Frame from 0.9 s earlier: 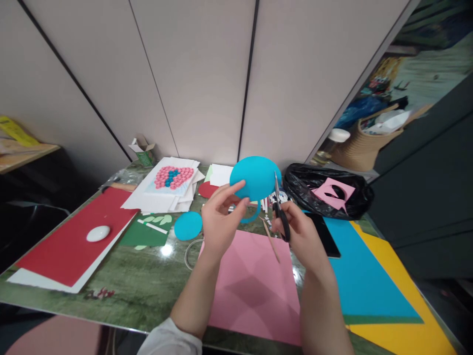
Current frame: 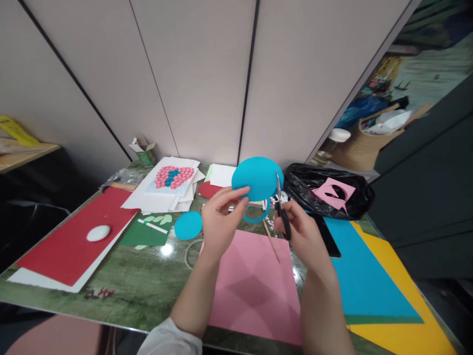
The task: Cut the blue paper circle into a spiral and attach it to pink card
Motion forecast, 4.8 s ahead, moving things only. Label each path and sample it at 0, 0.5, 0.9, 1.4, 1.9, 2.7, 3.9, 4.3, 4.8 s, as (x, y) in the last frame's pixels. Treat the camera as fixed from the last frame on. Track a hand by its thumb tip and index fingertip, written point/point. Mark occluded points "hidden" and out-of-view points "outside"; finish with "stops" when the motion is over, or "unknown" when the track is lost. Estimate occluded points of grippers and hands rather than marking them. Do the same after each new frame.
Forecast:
left hand: (248, 200)/(248, 189) (244, 197)/(244, 186) (238, 195)/(239, 183) (243, 197)/(236, 179) (248, 201)/(243, 181) (246, 199)/(244, 185) (244, 198)/(238, 179) (248, 202)/(246, 183) (246, 201)/(247, 189)

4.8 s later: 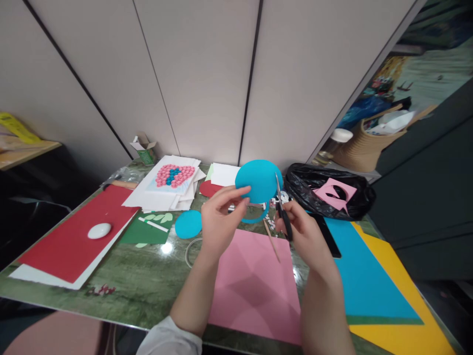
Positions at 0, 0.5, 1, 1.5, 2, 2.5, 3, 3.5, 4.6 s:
left hand: (248, 200)/(249, 188) (246, 197)/(248, 189) (246, 197)/(242, 181) (250, 202)/(247, 182) (249, 202)/(249, 184) (247, 199)/(248, 188) (247, 199)/(244, 181) (247, 199)/(240, 178) (247, 199)/(249, 189)

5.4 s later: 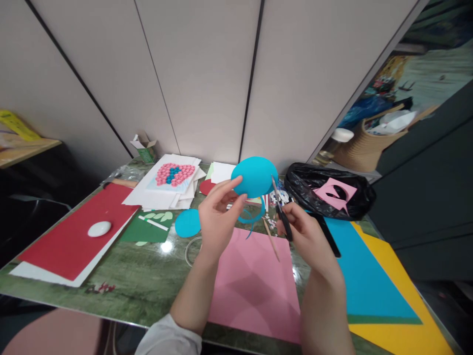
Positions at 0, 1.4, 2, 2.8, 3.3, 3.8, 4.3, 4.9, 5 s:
large blue paper circle: (254, 177) (259, 181) (257, 179) (262, 184) (259, 183) (256, 180) (251, 179) (257, 184) (257, 184)
left hand: (245, 196)/(240, 178) (247, 197)/(247, 185) (245, 196)/(243, 180) (251, 200)/(250, 181) (247, 198)/(249, 186) (245, 197)/(242, 179) (246, 197)/(238, 175) (251, 201)/(246, 176) (252, 202)/(246, 176)

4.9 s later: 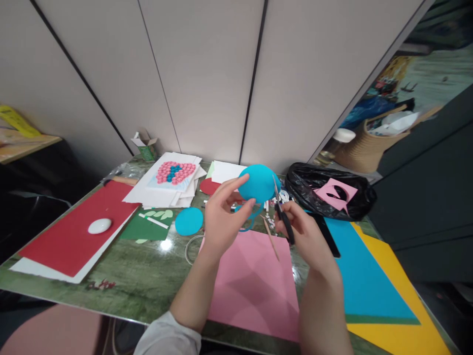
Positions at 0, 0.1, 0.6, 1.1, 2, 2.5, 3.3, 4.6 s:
left hand: (253, 200)/(247, 175) (253, 201)/(248, 175) (251, 198)/(252, 185) (248, 196)/(248, 181) (253, 200)/(250, 179) (251, 200)/(251, 183) (251, 198)/(249, 183) (254, 201)/(253, 180)

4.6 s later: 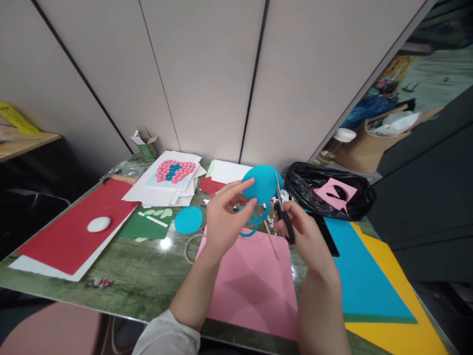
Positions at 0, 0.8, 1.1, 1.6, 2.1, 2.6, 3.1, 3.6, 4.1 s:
left hand: (255, 200)/(254, 180) (250, 196)/(254, 187) (248, 194)/(251, 186) (244, 192)/(246, 182) (252, 199)/(251, 181) (252, 199)/(253, 181) (248, 196)/(250, 186) (248, 194)/(244, 180) (252, 199)/(251, 181)

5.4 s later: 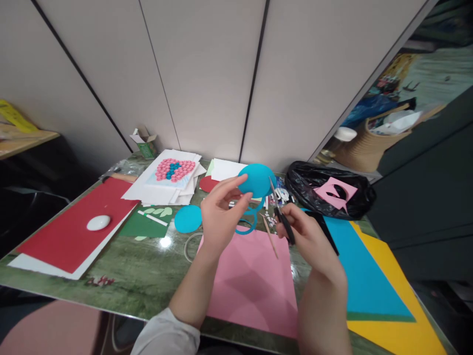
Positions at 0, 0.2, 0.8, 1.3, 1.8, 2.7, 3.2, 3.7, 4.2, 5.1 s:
left hand: (250, 195)/(245, 176) (249, 195)/(242, 173) (255, 198)/(251, 177) (253, 198)/(254, 184) (251, 195)/(251, 179) (254, 199)/(253, 178) (253, 198)/(253, 179) (250, 194)/(252, 184) (250, 196)/(248, 177) (253, 197)/(254, 185)

